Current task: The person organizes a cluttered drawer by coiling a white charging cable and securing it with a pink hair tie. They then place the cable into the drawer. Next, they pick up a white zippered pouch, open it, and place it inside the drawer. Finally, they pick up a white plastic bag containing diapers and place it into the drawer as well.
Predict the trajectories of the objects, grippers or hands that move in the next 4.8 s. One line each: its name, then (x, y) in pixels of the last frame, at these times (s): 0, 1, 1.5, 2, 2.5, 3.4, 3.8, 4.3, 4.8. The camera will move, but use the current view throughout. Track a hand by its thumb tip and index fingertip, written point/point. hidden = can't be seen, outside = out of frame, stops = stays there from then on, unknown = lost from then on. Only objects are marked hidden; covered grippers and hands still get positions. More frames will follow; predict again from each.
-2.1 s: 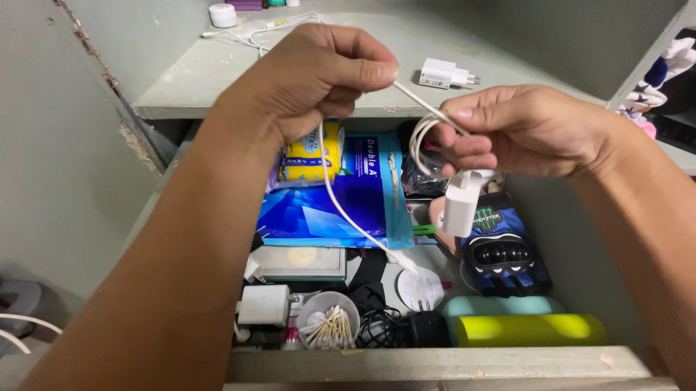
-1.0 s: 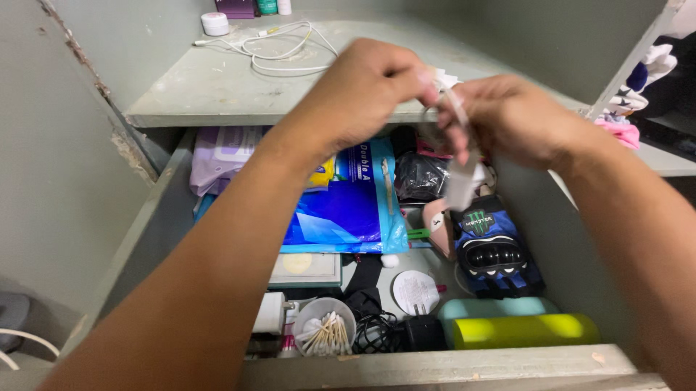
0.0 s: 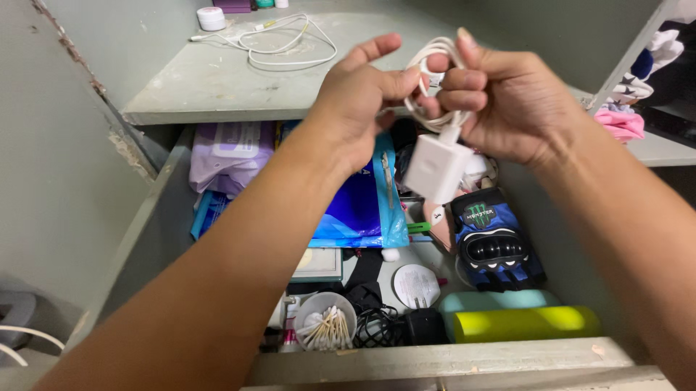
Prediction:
large white charger block: (436, 168) (439, 182) (410, 156) (412, 161) (403, 168) (435, 132) (443, 127) (448, 156) (451, 161)
thick white charging cable: (435, 81) (417, 116) (430, 83) (418, 82) (413, 91) (400, 55) (389, 52) (376, 153) (372, 162)
left hand: (414, 75)/(399, 44) (381, 104)/(380, 100) (404, 78)/(407, 72) (401, 90)/(372, 53) (394, 80)/(379, 30) (400, 76)/(393, 67) (393, 73)/(376, 53) (407, 128)/(412, 93) (425, 137)/(424, 131)
right hand: (467, 30)/(443, 62) (440, 82)/(415, 100) (462, 58)/(439, 60) (448, 59)/(428, 63) (436, 74)/(414, 82) (444, 63)/(416, 84) (449, 81)/(412, 93) (424, 120)/(412, 141) (424, 120)/(414, 141)

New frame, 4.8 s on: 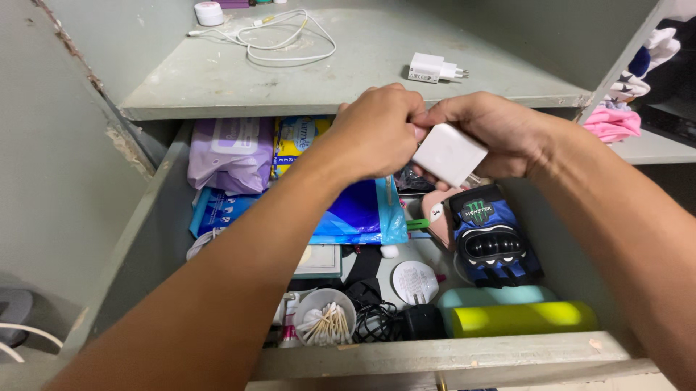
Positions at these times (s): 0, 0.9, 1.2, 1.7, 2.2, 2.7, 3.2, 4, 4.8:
large white charger block: (449, 155) (447, 165) (462, 131) (463, 129) (456, 137) (456, 143) (462, 146) (462, 148) (475, 107)
thick white charging cable: (369, 158) (362, 174) (389, 94) (389, 91) (406, 104) (413, 110) (410, 112) (405, 129) (405, 82)
left hand: (423, 131)/(422, 125) (388, 154)/(407, 105) (385, 103)/(385, 68) (376, 85)/(386, 51) (383, 92)/(398, 65) (415, 114)/(407, 77) (396, 106)/(406, 71) (415, 127)/(402, 97) (412, 71)/(405, 48)
right hand: (422, 114)/(412, 136) (408, 151)/(402, 156) (441, 94)/(424, 98) (446, 89)/(432, 101) (429, 100)/(414, 102) (416, 114)/(440, 116) (420, 118)/(432, 112) (418, 115)/(416, 123) (448, 133)/(460, 40)

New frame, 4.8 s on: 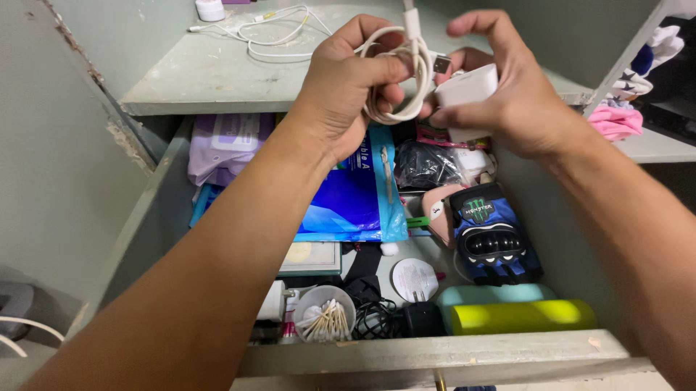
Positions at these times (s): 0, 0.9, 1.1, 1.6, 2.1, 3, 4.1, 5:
large white charger block: (468, 98) (472, 134) (460, 119) (423, 129) (529, 108) (640, 108) (397, 119) (230, 322)
thick white charging cable: (397, 74) (421, 103) (415, 88) (430, 83) (532, 70) (642, 76) (368, 80) (165, 328)
left hand: (404, 62)/(397, 39) (427, 103)/(426, 82) (426, 85)/(426, 60) (446, 76)/(431, 65) (501, 88)/(505, 64) (581, 96)/(583, 84) (377, 81)/(369, 63) (182, 139)/(180, 127)
right hand: (441, 125)/(452, 30) (460, 129)/(431, 20) (466, 101)/(427, 18) (480, 96)/(446, 62) (550, 97)/(533, 91) (656, 82)/(658, 83) (395, 132)/(374, 97) (259, 312)/(234, 289)

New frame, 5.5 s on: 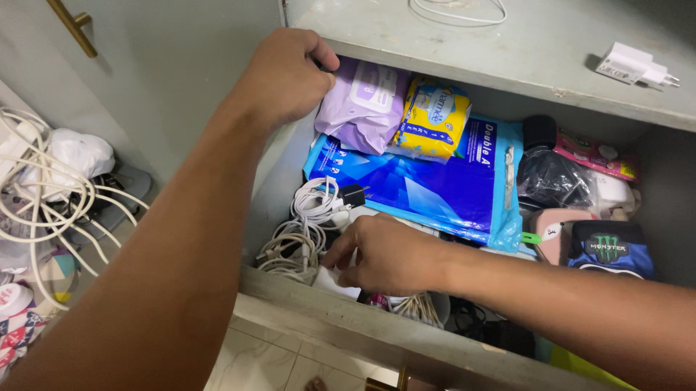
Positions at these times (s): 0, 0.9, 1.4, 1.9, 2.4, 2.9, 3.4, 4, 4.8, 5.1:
large white charger block: (335, 282) (366, 259) stops
small white plug adapter: (633, 65) (633, 65) (636, 66) (640, 66) (449, 211) (389, 209) (402, 209) stops
thin white cable with yellow tape: (459, 11) (454, 6) (530, 34) (497, 48) (474, 57) (482, 51) (512, 67) (668, 71) (531, 36) (507, 37)
left hand: (326, 81)/(328, 70) (415, 18)/(430, 5) (524, 9)/(520, 5) unknown
right hand: (340, 283)/(327, 265) (384, 195)/(364, 179) (539, 87)/(575, 6) (611, 83)/(629, 54) (444, 235)/(435, 195) (400, 211)/(391, 196) (620, 45)/(605, 54) outside/(679, 109) (645, 102)/(614, 126) (638, 114)/(612, 141)

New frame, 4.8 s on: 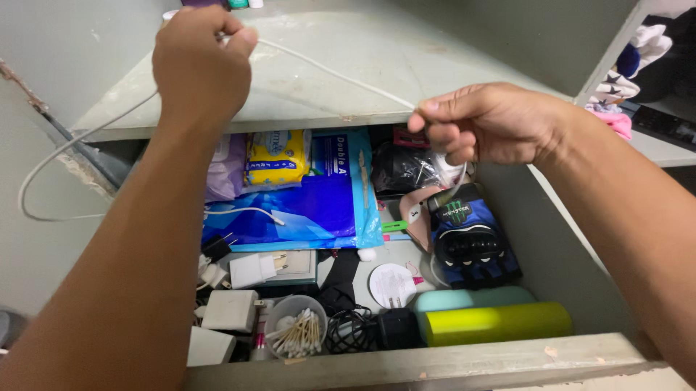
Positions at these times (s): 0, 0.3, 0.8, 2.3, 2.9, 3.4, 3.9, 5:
thin white cable with yellow tape: (337, 76) (321, 81) (380, 92) (460, 138) (407, 77) (444, 112) (408, 98) (406, 91)
left hand: (245, 40)/(234, 39) (194, 52)/(187, 48) (362, 83)/(360, 80) (448, 185)/(459, 176) (345, 69)/(342, 68) (442, 169)/(431, 172) (366, 50)/(358, 52) (388, 73)/(400, 83)
right hand: (429, 104)/(419, 127) (431, 113)/(426, 137) (421, 104)/(411, 123) (471, 50)/(451, 65) (451, 60)/(452, 67) (454, 65)/(438, 78) (446, 70)/(437, 96) (451, 53)/(460, 68)

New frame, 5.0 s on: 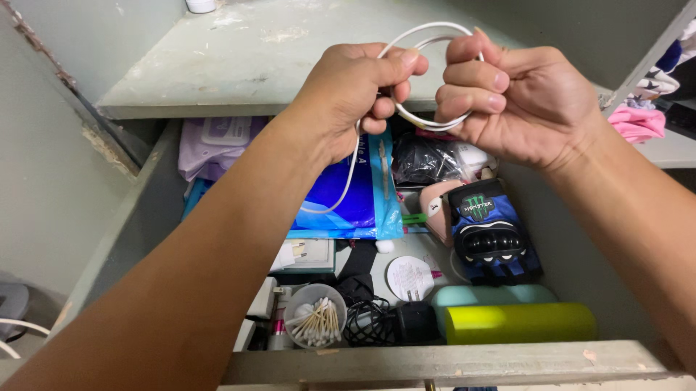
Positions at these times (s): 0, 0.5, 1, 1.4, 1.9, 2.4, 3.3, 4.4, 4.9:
thin white cable with yellow tape: (430, 76) (455, 44) (483, 67) (432, 123) (463, 48) (437, 57) (438, 140) (444, 108) (445, 115)
left hand: (411, 56)/(423, 67) (378, 48)/(387, 43) (475, 140)/(468, 139) (401, 75)/(395, 73) (392, 68)/(392, 70) (408, 84)/(408, 83) (415, 137)/(414, 140) (425, 85)/(432, 72) (391, 83)/(390, 82)
right hand: (481, 34)/(490, 51) (530, 1)/(537, 18) (497, 12)/(481, 25) (456, 83)/(454, 117) (518, 0)/(519, 19) (488, 29)/(487, 41) (422, 120)/(423, 145) (457, 55)/(449, 77) (474, 77)/(448, 89)

